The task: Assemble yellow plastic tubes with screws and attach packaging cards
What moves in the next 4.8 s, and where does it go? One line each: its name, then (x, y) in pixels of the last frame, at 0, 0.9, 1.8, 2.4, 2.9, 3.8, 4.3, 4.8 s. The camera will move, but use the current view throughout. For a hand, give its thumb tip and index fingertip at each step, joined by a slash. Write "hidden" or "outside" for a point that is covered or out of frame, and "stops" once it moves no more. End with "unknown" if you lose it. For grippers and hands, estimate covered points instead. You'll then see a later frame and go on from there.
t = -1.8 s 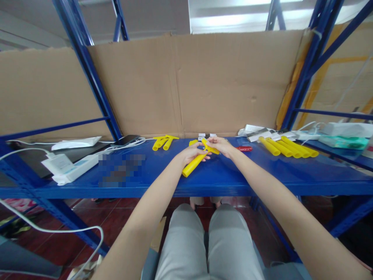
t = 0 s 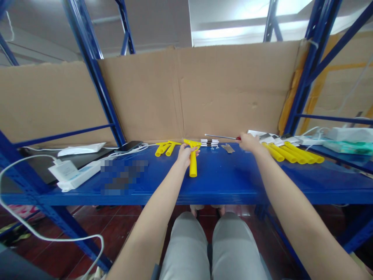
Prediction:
red-handled screwdriver: (234, 138) (232, 142) (231, 144) (231, 144) (230, 144) (228, 149) stops
left hand: (198, 147)/(190, 141) (202, 155)/(199, 146) (201, 154)/(198, 146) (202, 154)/(197, 146) (199, 154)/(196, 146) (197, 154)/(195, 147) stops
right hand: (236, 140)/(236, 139) (235, 144)/(233, 143) (234, 144)/(232, 144) (235, 144)/(233, 144) (234, 144)/(231, 145) (230, 150)/(229, 149) (229, 152)/(228, 149) (227, 152)/(228, 149)

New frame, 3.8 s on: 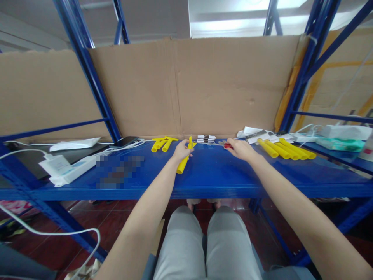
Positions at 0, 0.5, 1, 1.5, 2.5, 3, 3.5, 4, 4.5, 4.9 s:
right hand: (227, 147)/(226, 145) (225, 148)/(225, 145) (224, 148)/(224, 145) (224, 147)/(224, 145) (226, 146)/(228, 146) (227, 146)/(228, 145) (225, 148)/(227, 149) (226, 149)/(228, 151) stops

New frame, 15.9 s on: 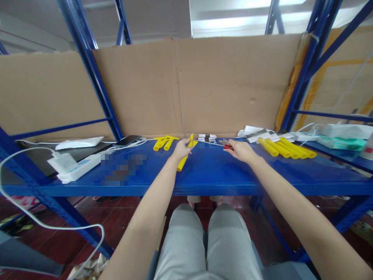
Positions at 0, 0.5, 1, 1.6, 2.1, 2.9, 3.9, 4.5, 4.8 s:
red-handled screwdriver: (224, 146) (224, 147) (225, 145) (225, 145) (229, 149) (229, 148) (230, 148) (230, 149) (232, 148)
right hand: (225, 148)/(228, 148) (224, 150)/(226, 149) (225, 147)/(225, 146) (225, 147)/(225, 144) (230, 150)/(231, 150) (228, 149)/(230, 149) (228, 149)/(229, 147) (227, 147)/(227, 144) (222, 146)/(220, 147)

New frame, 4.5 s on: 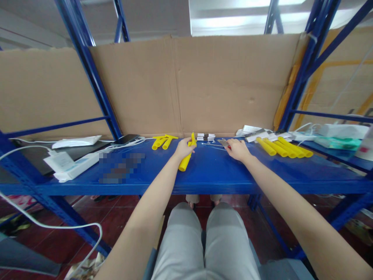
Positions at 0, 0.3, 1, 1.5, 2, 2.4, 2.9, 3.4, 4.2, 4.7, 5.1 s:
yellow T-shaped plastic tube handle: (187, 158) (189, 156) (200, 154) (201, 154) (205, 150) (205, 151) (204, 154) (200, 154) stops
right hand: (226, 146)/(225, 143) (221, 145)/(219, 146) (207, 162)/(198, 156) (206, 164)/(201, 158) (207, 159)/(209, 155) (206, 159)/(211, 152) (204, 165)/(211, 156) (204, 165)/(206, 160) (204, 164)/(207, 160) (216, 148)/(219, 149) (214, 141)/(209, 135)

